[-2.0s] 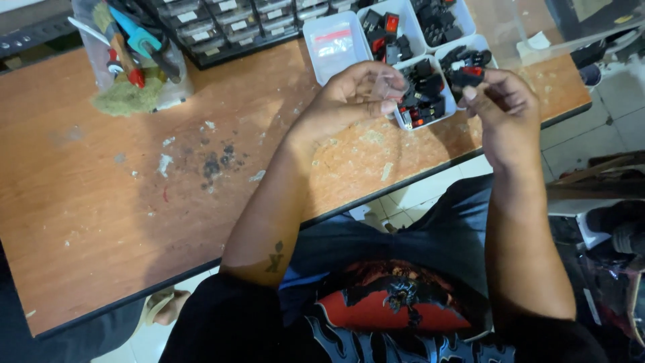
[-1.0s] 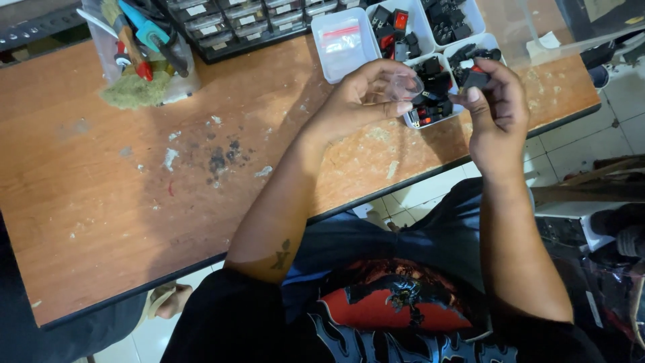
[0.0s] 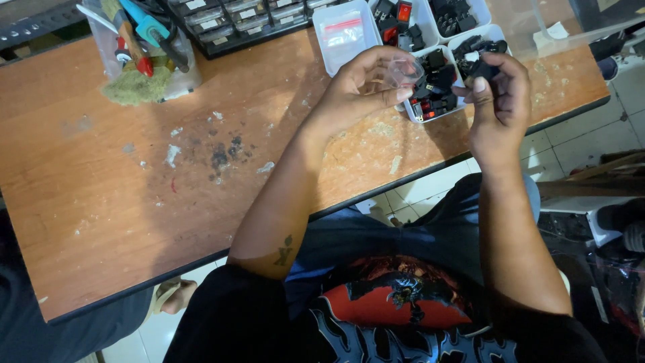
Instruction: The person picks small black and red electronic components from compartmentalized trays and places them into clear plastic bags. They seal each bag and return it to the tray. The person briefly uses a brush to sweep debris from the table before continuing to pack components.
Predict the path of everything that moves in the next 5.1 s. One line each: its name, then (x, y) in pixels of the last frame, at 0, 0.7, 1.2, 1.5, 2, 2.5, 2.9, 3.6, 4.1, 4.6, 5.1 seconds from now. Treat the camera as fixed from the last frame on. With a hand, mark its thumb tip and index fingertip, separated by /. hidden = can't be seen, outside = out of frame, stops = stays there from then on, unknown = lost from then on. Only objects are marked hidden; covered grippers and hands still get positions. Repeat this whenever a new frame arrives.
black and red rocker switch: (483, 71) (494, 73) (487, 72) (485, 73) (474, 73) (442, 78) (424, 96) (420, 94) (422, 89) (413, 90) (407, 94)
small clear zip bag: (401, 74) (401, 72) (400, 73) (400, 73) (404, 77) (413, 89) (413, 95) (415, 96) (419, 94) (413, 93) (411, 95)
left hand: (408, 94)/(410, 63) (405, 94)/(409, 61) (406, 94)/(409, 62) (405, 94)/(409, 63) (412, 102)/(412, 64) (413, 116)/(420, 74) (415, 118)/(420, 77) (409, 116)/(426, 89) (411, 104)/(432, 98) (412, 107)/(429, 100) (411, 104)/(429, 92)
right hand: (481, 80)/(488, 60) (490, 79)/(500, 61) (483, 83)/(497, 61) (482, 83)/(490, 64) (465, 85)/(511, 49) (448, 89)/(469, 55) (430, 97)/(435, 86) (430, 103)/(419, 66) (431, 90)/(431, 73) (427, 86)/(420, 74) (426, 102)/(429, 77)

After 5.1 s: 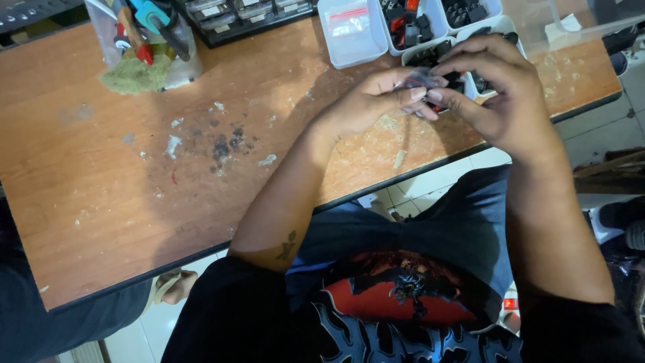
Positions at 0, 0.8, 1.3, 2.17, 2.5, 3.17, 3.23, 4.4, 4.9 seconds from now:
black and red rocker switch: (416, 85) (414, 93) (416, 100) (414, 105) (420, 104) (407, 116) (408, 117) hidden hidden
small clear zip bag: (420, 86) (418, 91) (425, 87) (424, 84) (430, 82) (415, 102) (415, 103) hidden hidden
left hand: (420, 95)/(438, 84) (420, 100)/(436, 89) (412, 91)/(428, 77) (419, 95)/(430, 83) (421, 95)/(434, 81) (421, 94)/(424, 86) (421, 93)/(423, 89) (400, 57)/(411, 53) (396, 53)/(406, 50)
right hand: (435, 93)/(439, 68) (436, 94)/(429, 79) (442, 86)/(442, 73) (446, 76)/(454, 44) (451, 73)/(452, 70) (434, 93)/(435, 91) (433, 94)/(434, 92) unknown

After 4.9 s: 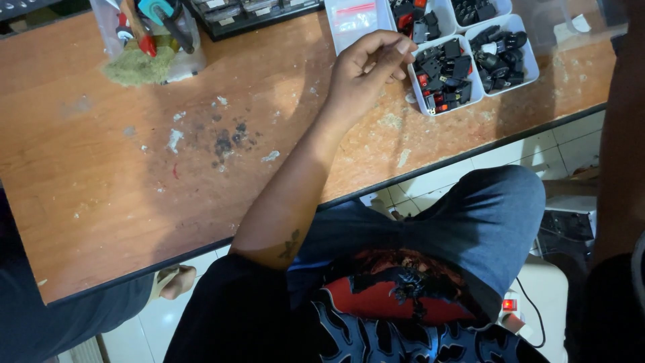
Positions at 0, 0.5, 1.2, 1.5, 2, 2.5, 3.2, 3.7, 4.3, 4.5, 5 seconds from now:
black and red rocker switch: hidden hidden (459, 65) (466, 65) (524, 78) (515, 81) (508, 80) (509, 79) (515, 83) (404, 114) (369, 96)
small clear zip bag: hidden hidden hidden hidden hidden (359, 18) (361, 25) (365, 50) (373, 54) (375, 56) (370, 47)
left hand: (402, 48)/(412, 46) (392, 41)/(401, 42) (390, 44)/(398, 48) (327, 20)/(338, 18) (369, 57)/(367, 51) (363, 41)/(362, 54) (369, 51)/(362, 45) (364, 28)/(362, 25) (373, 29)/(372, 30) (373, 30)/(372, 31) (375, 29)/(371, 24)

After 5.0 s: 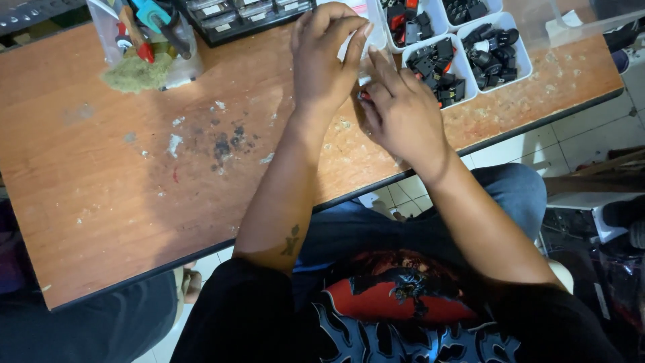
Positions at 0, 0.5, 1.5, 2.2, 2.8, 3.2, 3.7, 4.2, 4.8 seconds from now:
black and red rocker switch: (365, 96) (355, 87) (366, 38) (481, 95) (471, 91) (454, 87) (396, 34) (396, 41) (424, 80)
small clear zip bag: (365, 48) (365, 25) (341, 23) (410, 54) (443, 103) (437, 105) (453, 110) (452, 109) (437, 88)
left hand: (368, 30)/(364, 25) (353, 20)/(356, 11) (291, 28)/(293, 17) (376, 40)/(378, 38) (422, 77)/(417, 57) (435, 97)/(439, 63) (388, 48)/(395, 25) (398, 58)/(402, 35) (425, 95)/(429, 78)
right hand: (365, 100)/(371, 85) (351, 94)/(360, 61) (359, 39)/(368, 46) (478, 103)/(488, 103) (471, 106)/(483, 92) (450, 102)/(460, 87) (470, 98)/(492, 75) (470, 103)/(471, 94) (448, 74)/(458, 39)

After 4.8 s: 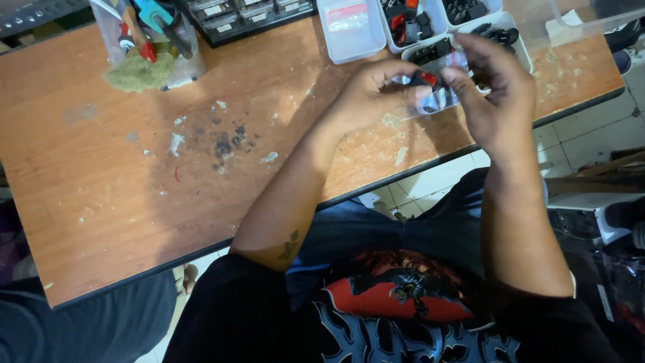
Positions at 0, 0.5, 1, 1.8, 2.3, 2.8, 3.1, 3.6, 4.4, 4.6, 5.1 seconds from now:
black and red rocker switch: (423, 79) (376, 24) (378, 26) (468, 111) (461, 117) hidden hidden hidden (476, 100) stops
small clear zip bag: (436, 87) (407, 25) (405, 20) (435, 116) (445, 104) (443, 118) (448, 120) (453, 128) (454, 106) (447, 109) (437, 91)
left hand: (424, 93)/(428, 76) (381, 37)/(385, 25) (386, 37)/(384, 23) (434, 120)/(442, 105) (426, 104)/(432, 99) (434, 123)/(437, 112) (438, 128)/(447, 119) (438, 136)/(448, 131) (430, 101)/(438, 96) (432, 105)/(441, 98) (443, 120)/(440, 113)
right hand: (447, 72)/(457, 37) (504, 81)/(506, 80) (432, 116)/(439, 107) (466, 122)/(482, 108) (474, 128)/(462, 116) (464, 119)/(459, 120) (469, 107)/(474, 124) (475, 102)/(478, 138) (489, 108)/(467, 112) (461, 121)/(465, 115) (457, 112)/(466, 109)

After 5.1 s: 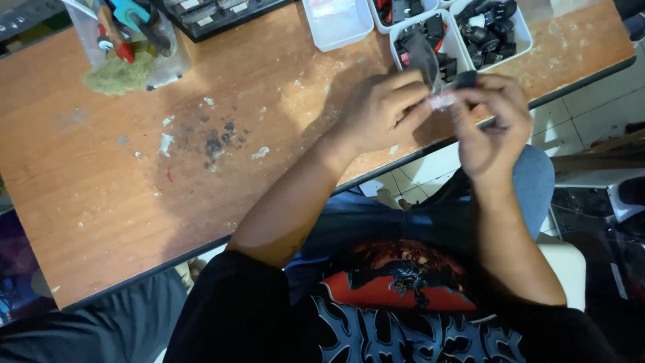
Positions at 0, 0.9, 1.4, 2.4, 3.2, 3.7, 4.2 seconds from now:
black and red rocker switch: (466, 81) (467, 85) (462, 82) (519, 217) (478, 104) (481, 94) (502, 88)
small clear zip bag: (427, 76) (443, 104) (431, 87) (429, 205) (444, 114) (449, 106) (456, 94)
left hand: (434, 106)/(431, 98) (442, 124)/(460, 76) (441, 106)/(450, 66) (395, 98)/(391, 34) (454, 141)/(458, 77) (443, 131)/(459, 90) (442, 104)/(442, 93)
right hand: (449, 97)/(458, 92) (446, 99)/(459, 101) (451, 98)/(455, 99) (463, 245)/(484, 226) (449, 119)/(467, 117) (456, 103)/(471, 105) (471, 97)/(487, 97)

